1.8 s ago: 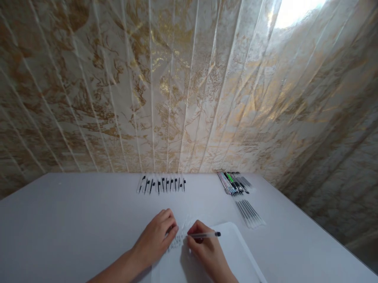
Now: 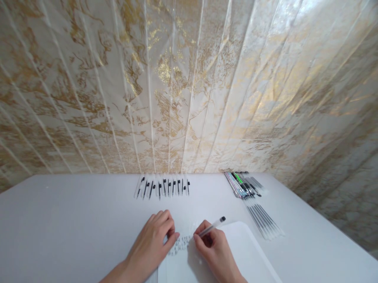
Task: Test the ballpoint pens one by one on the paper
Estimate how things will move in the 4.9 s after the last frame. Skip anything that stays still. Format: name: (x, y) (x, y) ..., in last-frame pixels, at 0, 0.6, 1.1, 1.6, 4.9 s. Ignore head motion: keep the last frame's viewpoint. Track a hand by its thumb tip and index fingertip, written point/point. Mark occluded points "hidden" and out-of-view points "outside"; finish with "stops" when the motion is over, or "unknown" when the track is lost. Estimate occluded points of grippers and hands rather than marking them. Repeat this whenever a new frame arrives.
clear ballpoint pen with black end: (210, 228) (211, 237) (212, 237) (220, 233) hidden
left hand: (176, 232)/(171, 240) (177, 233)/(172, 240) (176, 234)/(171, 241) (174, 229)/(177, 217) unknown
right hand: (195, 236)/(198, 243) (195, 240)/(198, 246) (196, 242)/(199, 247) (202, 228)/(200, 231) (184, 178)/(187, 174)

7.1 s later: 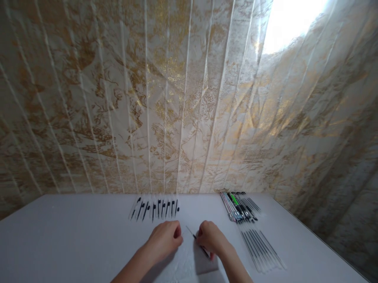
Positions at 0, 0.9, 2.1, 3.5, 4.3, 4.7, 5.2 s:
clear ballpoint pen barrel: (179, 234) (174, 238) (185, 219) (186, 217) (187, 225) stops
thin black pen refill: (198, 241) (187, 212) hidden hidden hidden hidden hidden
left hand: (178, 239)/(180, 240) (183, 224)/(183, 223) (192, 218)/(190, 224) (193, 220)/(192, 233) (191, 230)/(188, 247) (188, 224)/(183, 240) (186, 231)/(183, 247)
right hand: (198, 240)/(198, 241) (195, 204)/(195, 207) (198, 206)/(199, 208) (194, 214)/(192, 214) (189, 215)/(198, 232) (188, 219)/(193, 230) (186, 216)/(194, 236)

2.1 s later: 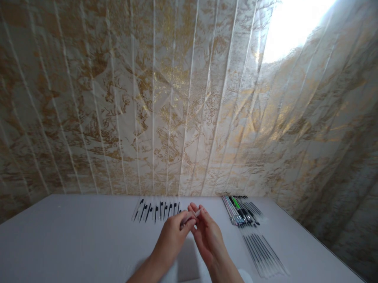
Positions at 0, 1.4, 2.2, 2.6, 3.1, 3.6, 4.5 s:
small black pen end cap: hidden (196, 214) hidden hidden hidden (192, 227) (191, 226)
left hand: (195, 220)/(192, 226) (196, 221)/(195, 234) (194, 231)/(191, 248) (191, 225)/(186, 241) (189, 232)/(186, 248) stops
right hand: (201, 208)/(201, 210) (197, 216)/(195, 216) (192, 217)/(201, 234) (191, 220)/(196, 232) (189, 218)/(197, 238) (191, 217)/(196, 235) (191, 220)/(197, 234)

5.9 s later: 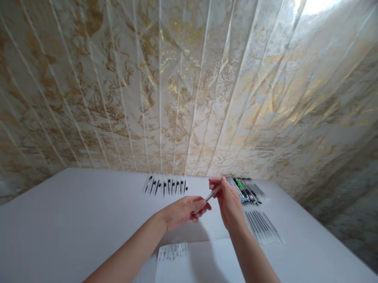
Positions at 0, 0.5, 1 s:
clear ballpoint pen barrel: (208, 198) (212, 188) (207, 196)
white paper pad with scribbles: (198, 264) (198, 264) (224, 281)
left hand: (207, 201)/(209, 210) (196, 228)/(194, 223) (190, 266)/(188, 267)
right hand: (221, 178)/(209, 182) (207, 183)/(200, 192) (192, 188)/(188, 188)

